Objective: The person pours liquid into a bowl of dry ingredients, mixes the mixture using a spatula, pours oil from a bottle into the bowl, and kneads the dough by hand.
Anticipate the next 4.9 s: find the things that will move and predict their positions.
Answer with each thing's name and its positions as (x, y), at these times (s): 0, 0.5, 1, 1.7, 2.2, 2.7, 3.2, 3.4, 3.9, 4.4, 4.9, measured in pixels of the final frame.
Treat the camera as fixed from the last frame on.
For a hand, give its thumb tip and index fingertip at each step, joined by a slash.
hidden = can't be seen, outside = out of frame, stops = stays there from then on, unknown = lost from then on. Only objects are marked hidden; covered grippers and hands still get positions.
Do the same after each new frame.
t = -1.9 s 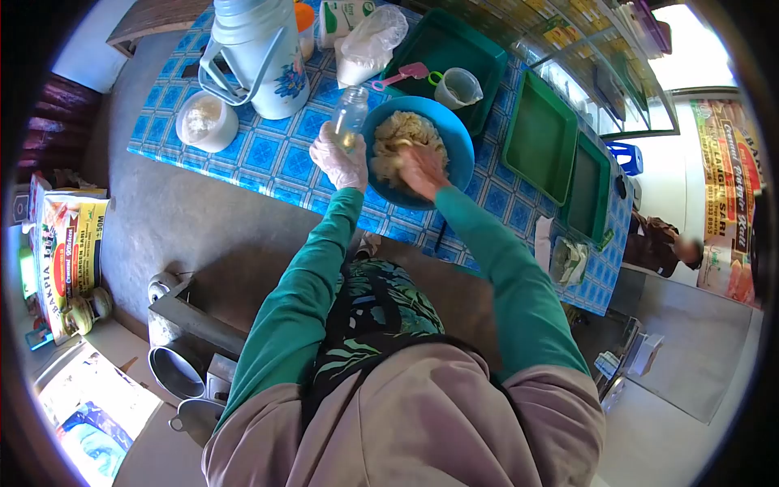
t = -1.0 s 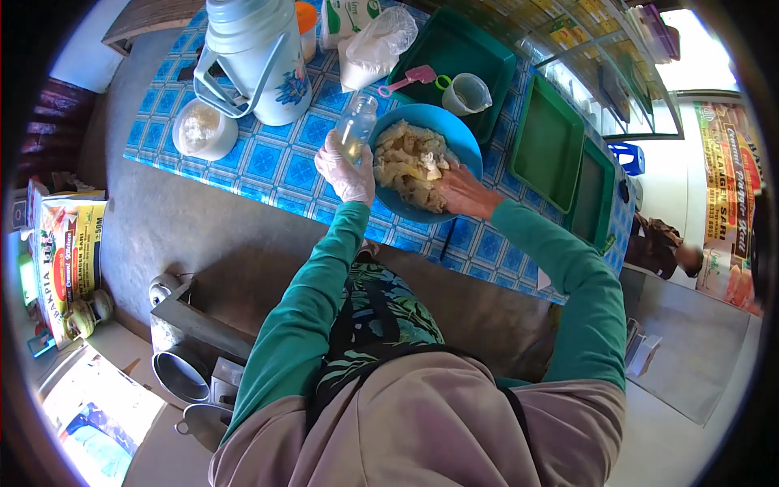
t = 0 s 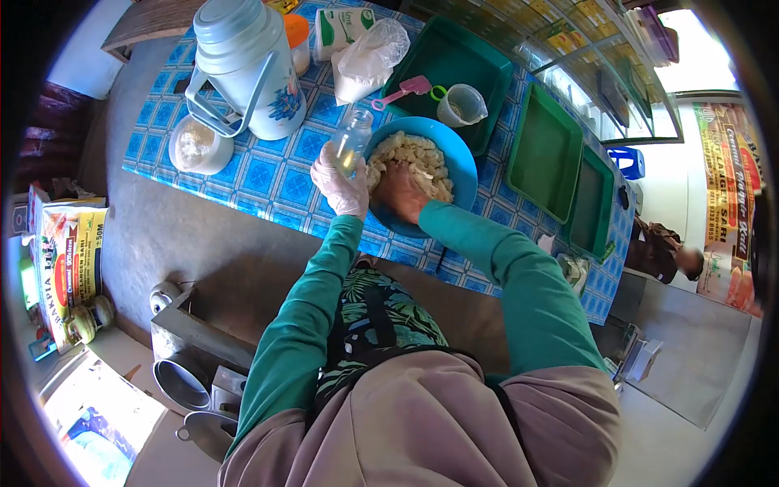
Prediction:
lump of pale dough: (410, 170) (420, 175) (406, 175) (404, 178) (410, 185) (412, 169) (406, 180) (411, 187) (411, 178) (416, 181) (416, 172)
right hand: (384, 193)/(386, 186) (435, 205)/(431, 181) (410, 193)/(411, 184) (413, 170)/(412, 161) (397, 177)/(394, 169) (411, 196)/(409, 193) (389, 168)/(395, 160) (388, 181)/(390, 176) (410, 180)/(409, 175) (411, 204)/(403, 190) (407, 185)/(400, 175)

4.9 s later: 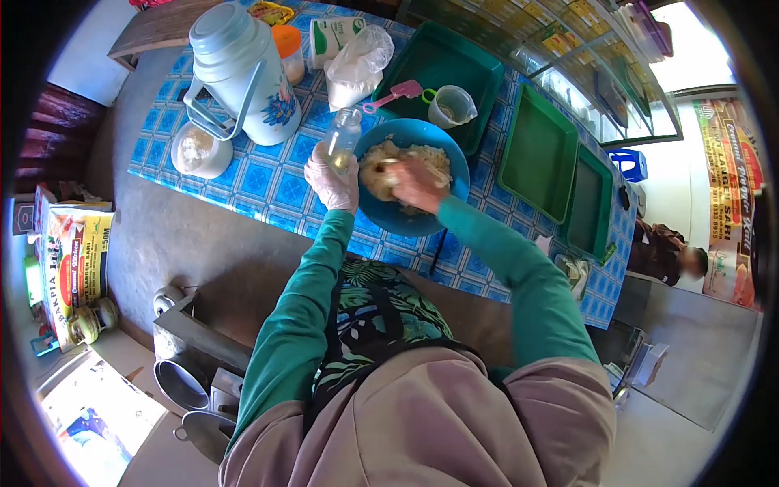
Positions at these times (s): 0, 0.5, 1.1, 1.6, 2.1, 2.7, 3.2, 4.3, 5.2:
small clear oil bottle: (343, 139) (347, 137) (344, 136) (348, 137) (378, 91) (422, 90) stops
lump of pale dough: (405, 173) (396, 173) (390, 175) (392, 165) (404, 168) (404, 164) (401, 173) (407, 181) (408, 184)
left hand: (351, 159)/(324, 142) (356, 156)/(326, 140) (355, 157)/(326, 138) (360, 153)/(331, 132) (394, 115)/(362, 90) (428, 102)/(417, 73) (358, 162)/(351, 153) (355, 168)/(350, 161) (364, 162)/(358, 155)
right hand: (397, 186)/(390, 176) (396, 167)/(397, 165) (407, 199)/(411, 184) (383, 200)/(386, 166) (387, 184)/(387, 182) (399, 202)/(389, 186) (363, 167)/(367, 163) (423, 189)/(428, 175) (405, 188)/(397, 175)

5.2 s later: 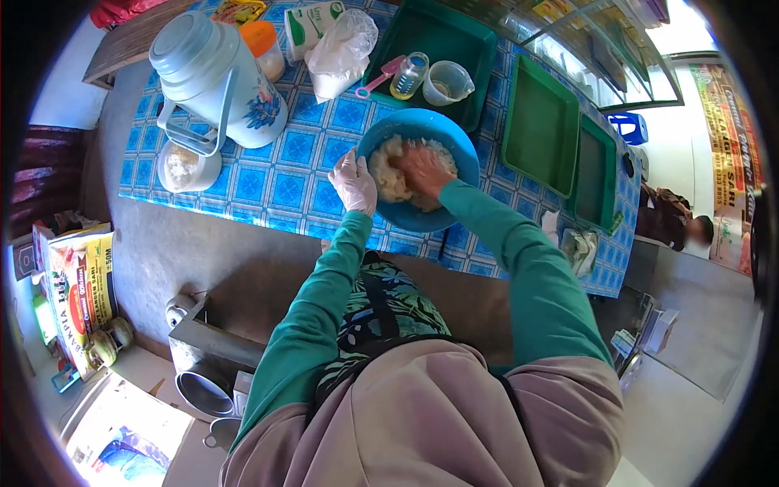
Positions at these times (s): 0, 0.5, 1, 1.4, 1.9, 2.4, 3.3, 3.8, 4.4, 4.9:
lump of pale dough: (408, 172) (397, 187) (405, 175) (406, 177) (396, 177) (404, 165) (404, 179) (403, 171) (408, 174) (415, 175)
right hand: (406, 176)/(396, 163) (405, 210)/(394, 189) (378, 172)/(383, 172) (422, 205)/(423, 198) (402, 210)/(404, 185) (375, 191)/(373, 180) (401, 179)/(407, 166) (402, 181)/(405, 181) (402, 171)/(400, 154) (385, 173)/(387, 170)

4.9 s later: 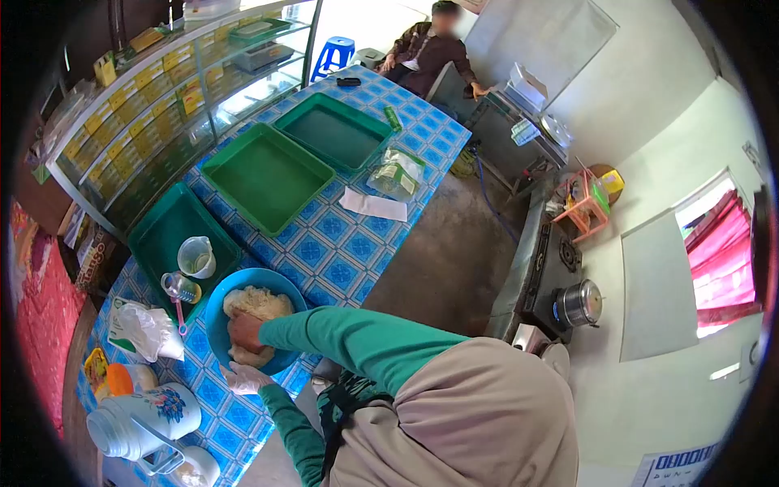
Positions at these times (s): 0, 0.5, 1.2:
right hand: (245, 345)/(244, 342) (276, 329)/(265, 319) (233, 298)/(240, 292)

